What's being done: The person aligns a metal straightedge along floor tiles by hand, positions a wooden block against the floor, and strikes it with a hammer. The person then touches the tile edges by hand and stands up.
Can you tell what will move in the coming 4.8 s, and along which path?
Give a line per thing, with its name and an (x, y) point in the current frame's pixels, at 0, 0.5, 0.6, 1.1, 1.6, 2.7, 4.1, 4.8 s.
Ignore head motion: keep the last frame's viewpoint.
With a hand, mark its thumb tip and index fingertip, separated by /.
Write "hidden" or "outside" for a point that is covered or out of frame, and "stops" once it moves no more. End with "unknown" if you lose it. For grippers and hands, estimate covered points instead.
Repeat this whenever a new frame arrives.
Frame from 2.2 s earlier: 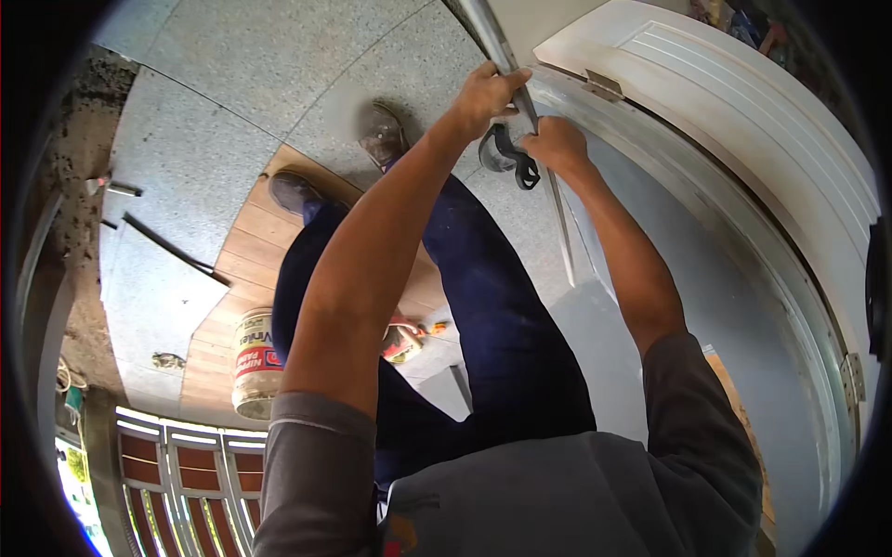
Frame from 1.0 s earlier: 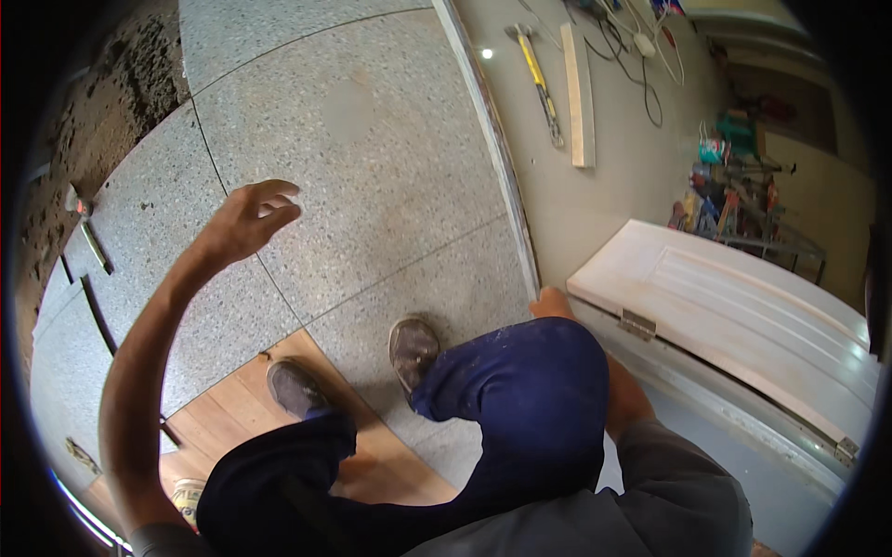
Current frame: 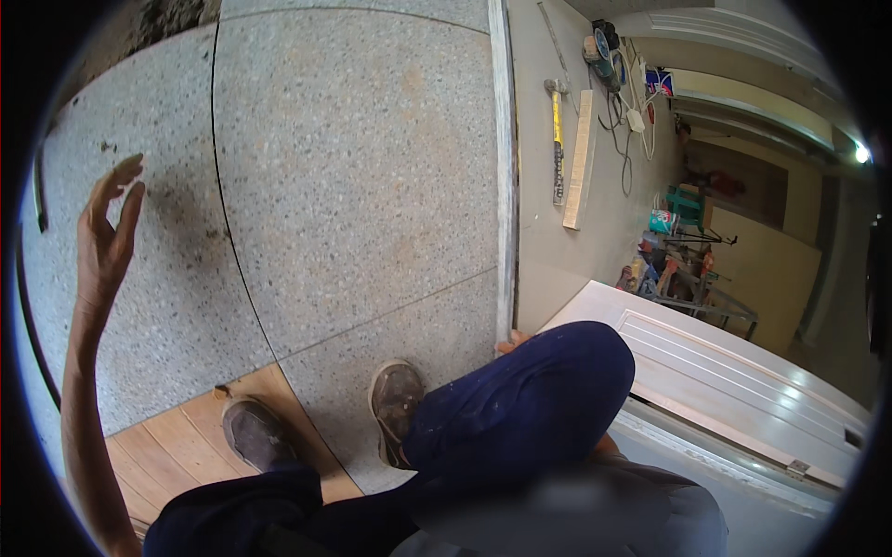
long metal straightedge: (506, 174) (516, 159) (516, 155) (516, 148) (516, 138) (510, 136) (528, 131) (516, 144)
left hand: (133, 186)/(135, 160) (138, 205)/(136, 174) (135, 213)/(131, 183) (161, 225)/(158, 185) (194, 228)/(189, 188) (189, 229)/(186, 194) (145, 248)/(130, 213) (159, 349)/(144, 325)
right hand: (492, 335)/(503, 332) (502, 336)/(516, 331) (503, 334)/(516, 329) (503, 314)/(512, 310) (509, 273)/(520, 267) (504, 228)/(520, 235) (522, 218)/(536, 215) (513, 242)/(517, 242)

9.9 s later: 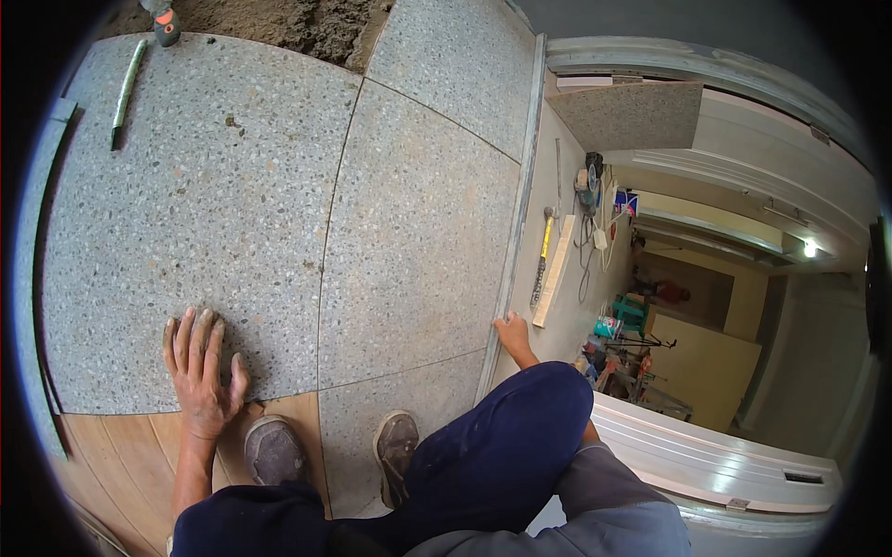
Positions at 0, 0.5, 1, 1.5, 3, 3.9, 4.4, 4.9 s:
long metal straightedge: (514, 244) (510, 245) (508, 245) (506, 244) (508, 241) (516, 255) (513, 262) (510, 249)
left hand: (226, 358)/(217, 325) (222, 359)/(217, 324) (221, 354)/(219, 319) (223, 354)/(219, 321) (225, 358)/(216, 325) (219, 342)/(217, 315) (215, 338)/(215, 313) (222, 350)/(219, 317)
right hand: (496, 319)/(506, 320) (488, 330)/(499, 326) (486, 331)/(495, 336) (488, 320)/(498, 324) (487, 310)/(500, 307) (491, 316)/(501, 315) (495, 313)/(501, 316) (496, 310)/(509, 322)

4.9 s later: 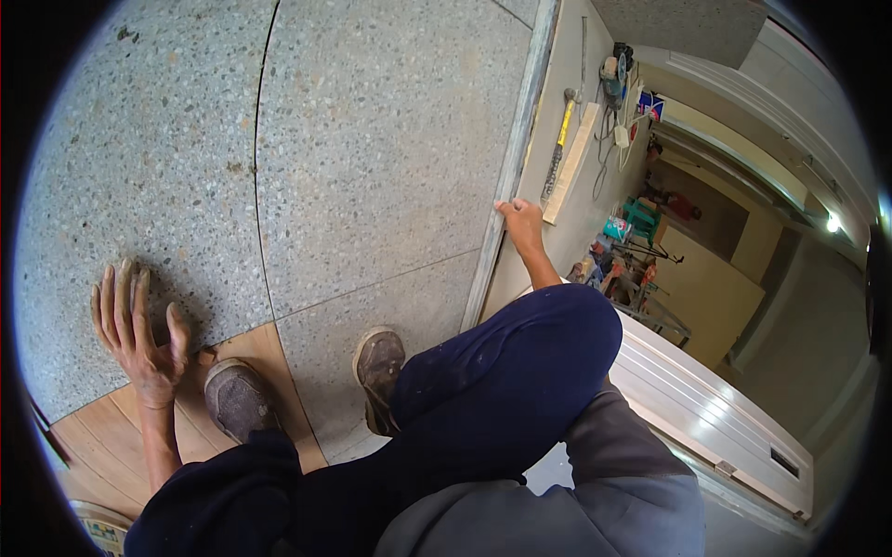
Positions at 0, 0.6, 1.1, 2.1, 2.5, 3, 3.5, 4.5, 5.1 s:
right hand: (500, 202)/(515, 217) (502, 206)/(510, 217) (495, 207)/(510, 220) (490, 195)/(506, 187) (496, 198)/(506, 199) (497, 198)/(509, 196) (498, 195)/(513, 193) (500, 192)/(509, 201) (500, 197)/(509, 201)

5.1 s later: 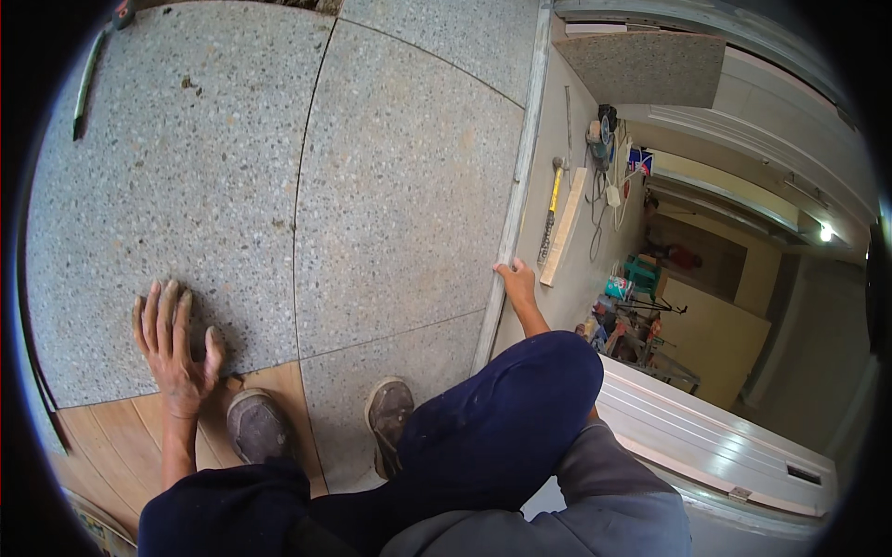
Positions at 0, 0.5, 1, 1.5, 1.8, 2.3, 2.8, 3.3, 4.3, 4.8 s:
right hand: (499, 262)/(508, 266) (498, 264)/(507, 263) (501, 260)/(514, 255) (509, 246)/(522, 232) (525, 173)/(541, 162) (517, 151)/(528, 141) (519, 155)/(531, 146) (516, 160)/(531, 147) (386, 66)/(415, 41) (318, 48)/(346, 21)

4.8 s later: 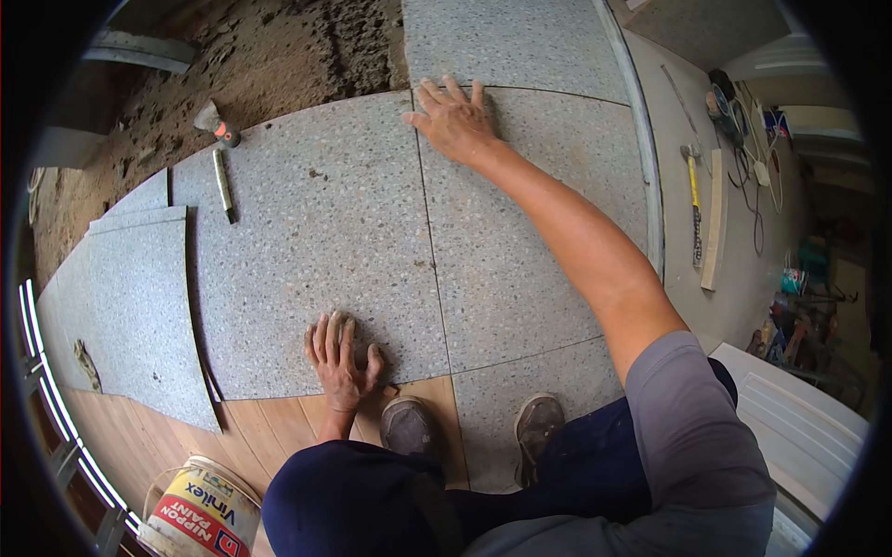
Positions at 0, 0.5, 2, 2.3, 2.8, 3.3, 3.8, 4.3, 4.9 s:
long wooden block: (716, 219) (716, 219) (713, 221) (744, 209) (553, 193) (480, 233) (468, 235) (446, 184) (454, 201)
left hand: (368, 348)/(351, 322) (365, 346)/(349, 320) (325, 365)/(309, 343) (347, 358)/(332, 334) (394, 299)/(377, 271) (410, 276)/(395, 251) (395, 283)/(376, 258) (391, 282)/(370, 256) (388, 280)/(366, 254)
right hand: (409, 117)/(423, 85) (673, 147)/(690, 144) (714, 238)/(708, 244) (748, 244)/(736, 234) (567, 243)/(569, 226) (484, 285)/(505, 266) (464, 282)/(489, 264) (448, 245)/(479, 235) (456, 260)/(483, 259)

